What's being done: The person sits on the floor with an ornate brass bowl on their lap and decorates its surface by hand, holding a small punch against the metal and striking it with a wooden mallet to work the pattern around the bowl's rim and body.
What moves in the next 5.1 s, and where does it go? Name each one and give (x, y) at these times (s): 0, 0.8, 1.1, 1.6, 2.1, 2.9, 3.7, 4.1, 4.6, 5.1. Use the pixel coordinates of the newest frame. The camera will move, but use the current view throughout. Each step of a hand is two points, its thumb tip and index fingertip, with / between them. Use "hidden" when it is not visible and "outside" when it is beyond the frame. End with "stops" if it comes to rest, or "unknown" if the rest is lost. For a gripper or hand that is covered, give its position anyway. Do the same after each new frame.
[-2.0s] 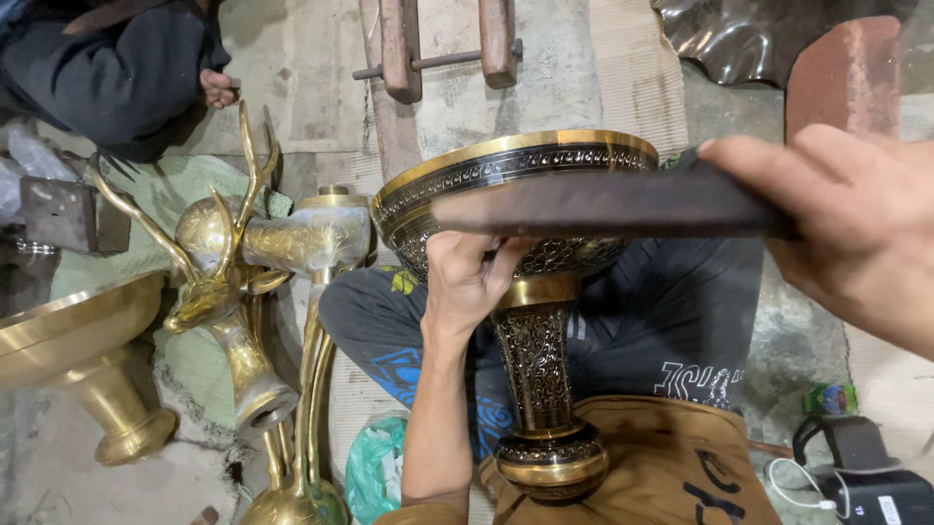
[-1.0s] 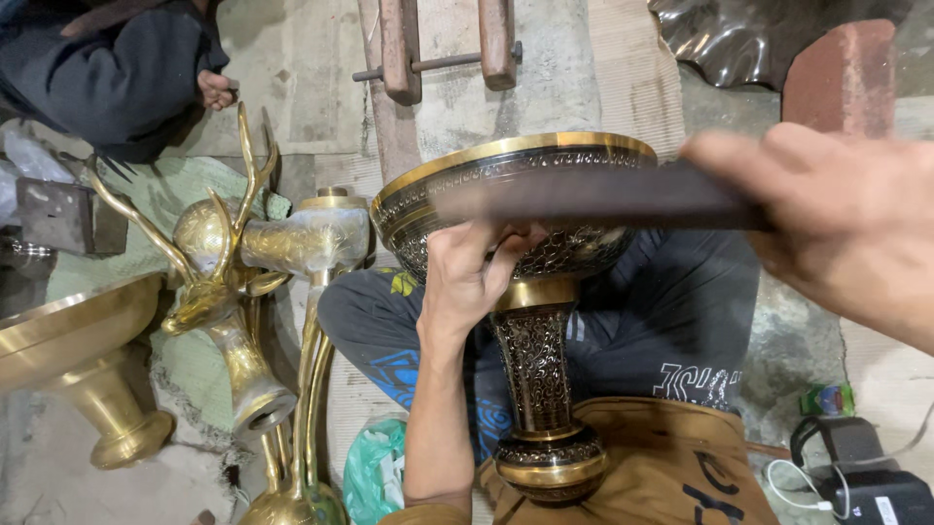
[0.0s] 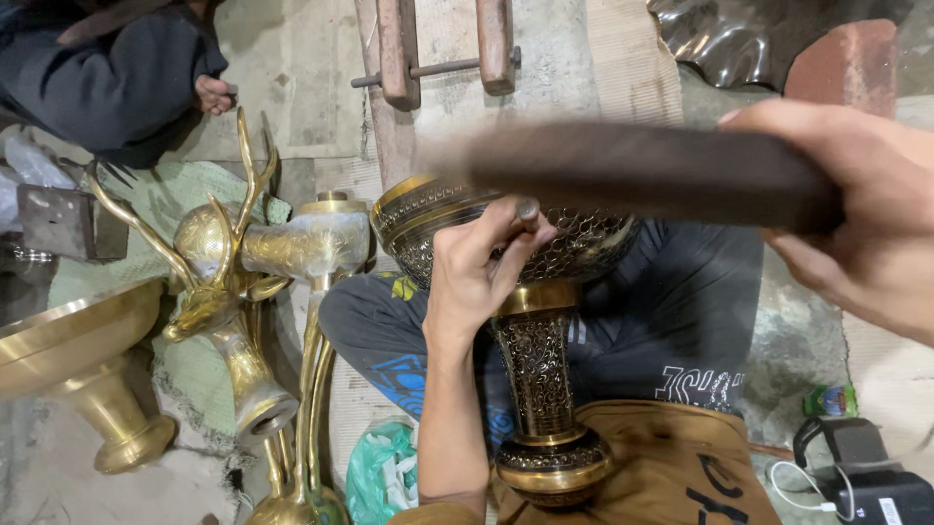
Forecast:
dark wooden mallet stick: (642, 172) (599, 181) (582, 171) (578, 168) (591, 174) (610, 142) (576, 156) (575, 168) (561, 148) (631, 165)
small orange-handled punch: (520, 220) (495, 241) (494, 238) (492, 237) (492, 237) (500, 206) (489, 206) (487, 218) (488, 203) (500, 199)
left hand: (534, 230)/(527, 211) (526, 224)/(501, 191) (522, 218)/(505, 221) (515, 223)/(513, 204) (511, 226)/(514, 215) (527, 211)/(508, 199) (518, 207)/(499, 197) (517, 205)/(491, 225) (511, 209)/(497, 190) (523, 213)/(505, 202)
right hand: (770, 209)/(721, 135) (727, 164)/(681, 106) (727, 197)/(667, 119) (704, 177)/(660, 110) (738, 173)/(681, 110) (776, 170)/(703, 74) (722, 167)/(678, 90) (726, 163)/(673, 103) (704, 160)/(653, 98) (760, 179)/(723, 109)

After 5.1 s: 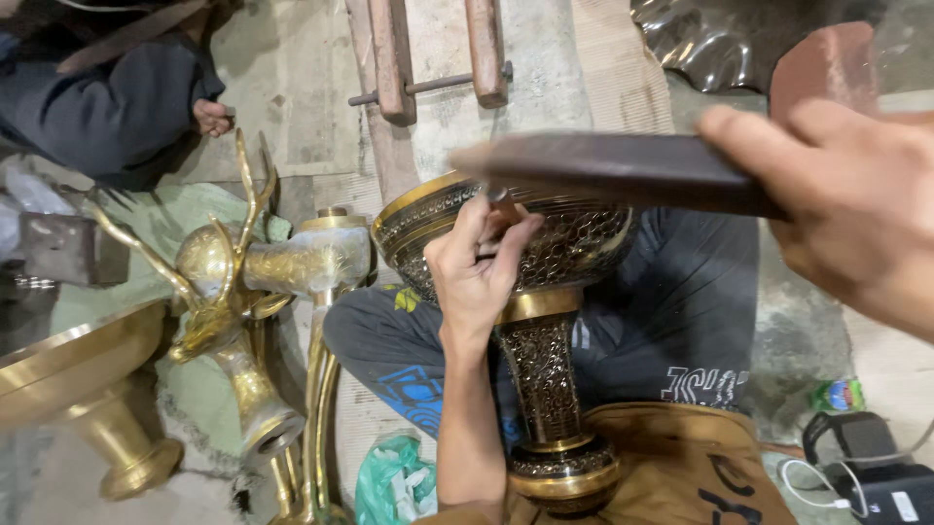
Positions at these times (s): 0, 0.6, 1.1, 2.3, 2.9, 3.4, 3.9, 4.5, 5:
dark wooden mallet stick: (628, 169) (681, 240) (824, 241) (821, 230) (744, 231) (715, 233) (693, 224) (718, 221) (702, 231)
small orange-handled punch: (502, 207) (596, 233) (611, 242) (599, 230) (596, 224) (600, 222) (590, 224) (589, 203) (592, 213)
left hand: (525, 220)/(507, 210) (586, 257)/(612, 213) (583, 263)/(618, 225) (586, 259)/(604, 216) (582, 253)/(597, 217) (585, 252)/(602, 208) (583, 251)/(591, 222) (584, 235)/(597, 190) (590, 243)/(601, 200)
right hand: (754, 177)/(714, 111) (715, 305)/(735, 248) (757, 292)/(798, 266) (757, 299)/(792, 265) (768, 274)/(792, 213) (758, 293)/(765, 225) (757, 278)/(762, 226) (753, 294)/(768, 225) (771, 297)/(772, 217)

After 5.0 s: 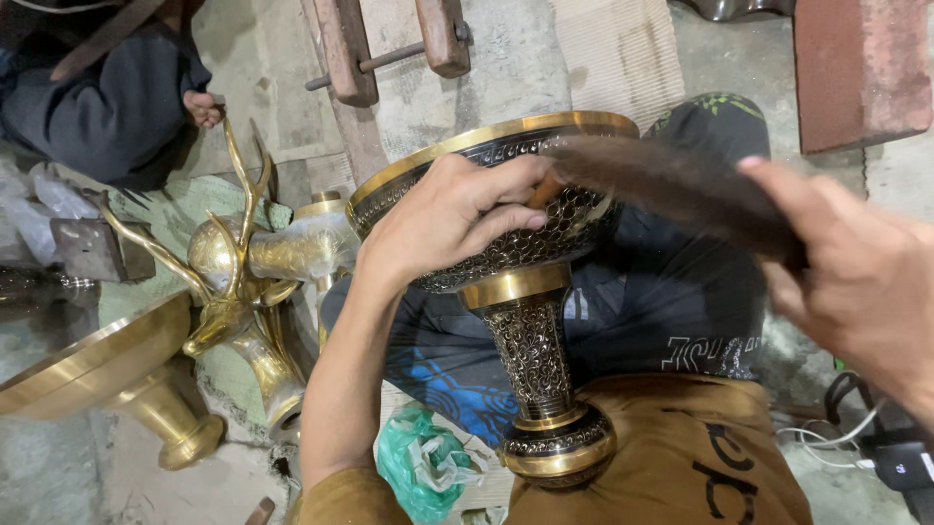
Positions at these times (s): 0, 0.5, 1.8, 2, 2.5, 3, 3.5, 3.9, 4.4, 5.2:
dark wooden mallet stick: (686, 193) (687, 184) (752, 142) (760, 135) (696, 164) (695, 169) (693, 145) (728, 119) (769, 111) (686, 131)
small orange-handled punch: (547, 188) (538, 182) (542, 167) (545, 165) (545, 168) (502, 152) (517, 163) (521, 148) stops
left hand: (549, 222)/(555, 174) (543, 214)/(550, 164) (538, 203)/(547, 154) (535, 200)/(544, 152) (545, 202)/(548, 150) (518, 183)/(508, 132) (526, 192)/(526, 138) (526, 187)/(521, 127) (528, 189)/(521, 130) (526, 179)/(517, 122)
right hand: (767, 263)/(762, 173) (770, 245)/(745, 165) (762, 213)/(795, 108) (765, 210)/(794, 117) (798, 225)/(772, 149) (803, 222)/(749, 141) (819, 186)/(789, 123) (814, 189)/(784, 106) (815, 172)/(783, 101) (833, 174)/(766, 92)

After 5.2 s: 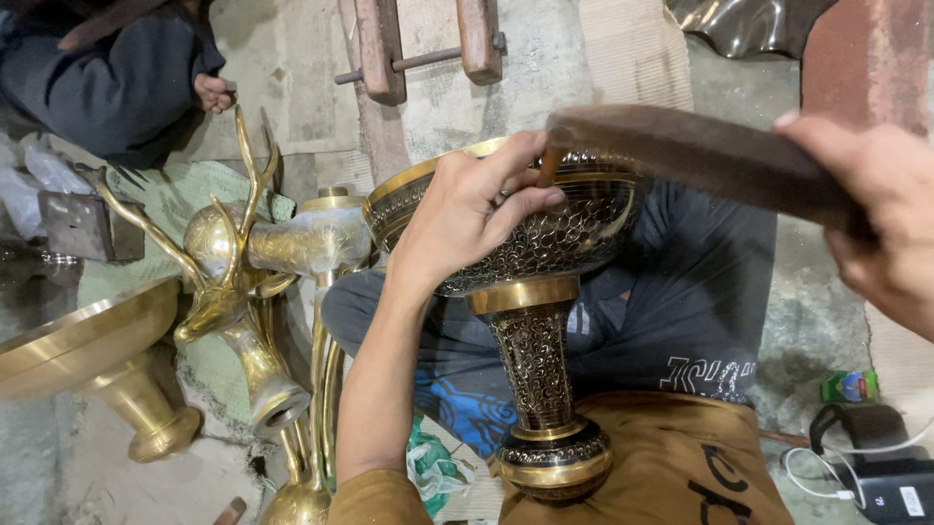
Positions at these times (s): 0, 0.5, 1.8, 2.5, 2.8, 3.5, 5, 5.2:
dark wooden mallet stick: (708, 160) (783, 106) (826, 61) (638, 78) (638, 115) (650, 126) (744, 193) (779, 188)
small orange-handled punch: (552, 162) (555, 154) (503, 162) (491, 160) (492, 162) (498, 162) (580, 161) (582, 161)
left hand: (556, 193)/(554, 137) (554, 191)/(553, 137) (511, 191)/(500, 137) (508, 184)/(493, 150) (508, 184)/(496, 147) (506, 184)/(493, 162) (571, 202)/(589, 142) (571, 202)/(583, 153)
right hand: (845, 213)/(790, 131) (818, 200)/(819, 105) (804, 163)/(736, 66) (815, 149)/(726, 45) (812, 130)/(729, 62) (832, 168)/(727, 70) (777, 254)/(794, 178) (783, 255)/(822, 172)

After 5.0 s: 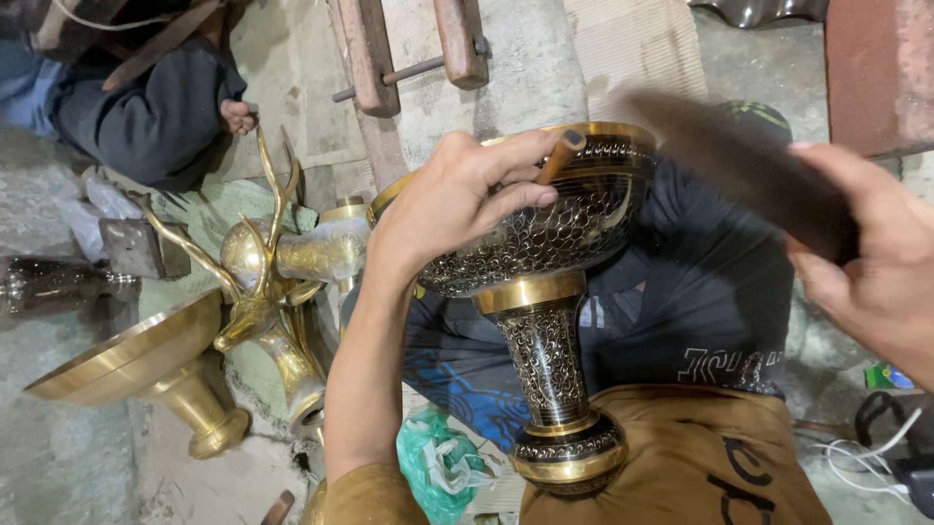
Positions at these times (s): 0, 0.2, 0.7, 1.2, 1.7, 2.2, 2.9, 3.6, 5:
dark wooden mallet stick: (747, 172) (782, 165) (728, 179) (767, 177) (744, 164) (868, 104) (781, 111) (699, 126) (728, 205)
small orange-handled punch: (560, 156) (563, 156) (563, 158) (569, 157) (558, 152) (532, 163) (534, 153) (537, 154) (588, 209)
left hand: (556, 198)/(568, 136) (556, 198)/(563, 147) (559, 198)/(566, 149) (558, 196)/(576, 138) (557, 188)/(563, 130) (546, 193)/(538, 139) (548, 188)/(535, 141) (546, 182)/(534, 147) (579, 245)/(594, 208)
right hand: (789, 235)/(800, 153) (793, 236)/(825, 145) (805, 231)/(805, 153) (805, 253)/(784, 182) (813, 249)/(804, 160) (813, 193)/(807, 148) (813, 203)/(814, 96) (846, 164)/(791, 77) (727, 283)/(757, 244)

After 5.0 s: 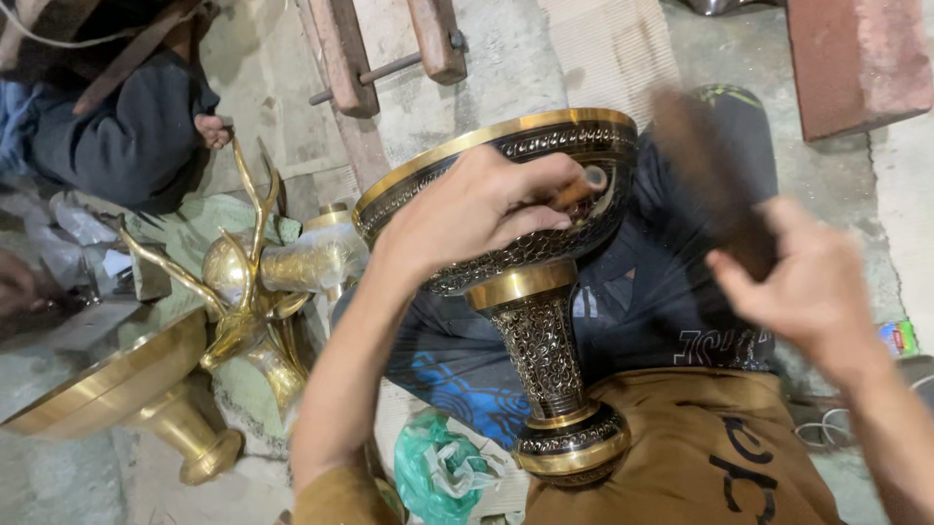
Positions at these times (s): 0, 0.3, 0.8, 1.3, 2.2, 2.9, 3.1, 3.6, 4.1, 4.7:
dark wooden mallet stick: (712, 181) (671, 224) (745, 229) (714, 235) (772, 223) (888, 219) (768, 208) (689, 221) (722, 216) (724, 222)
small orange-handled punch: (578, 188) (590, 201) (593, 205) (593, 204) (601, 195) (597, 180) stops
left hand: (571, 225)/(583, 186) (571, 233)/(581, 198) (576, 234)/(589, 201) (580, 233)/(587, 199) (583, 227)/(590, 190) (582, 218)/(588, 173) (583, 225)/(595, 177) (580, 217)/(595, 169) (581, 221)/(590, 177) (578, 216)/(598, 173)
right hand: (717, 257)/(743, 216) (707, 278)/(712, 240) (750, 260)/(794, 208) (764, 276)/(790, 230) (776, 273)/(817, 222) (787, 275)/(810, 239) (806, 254)/(820, 229) (737, 284)/(732, 213) (758, 272)/(774, 207) (763, 281)/(770, 216)

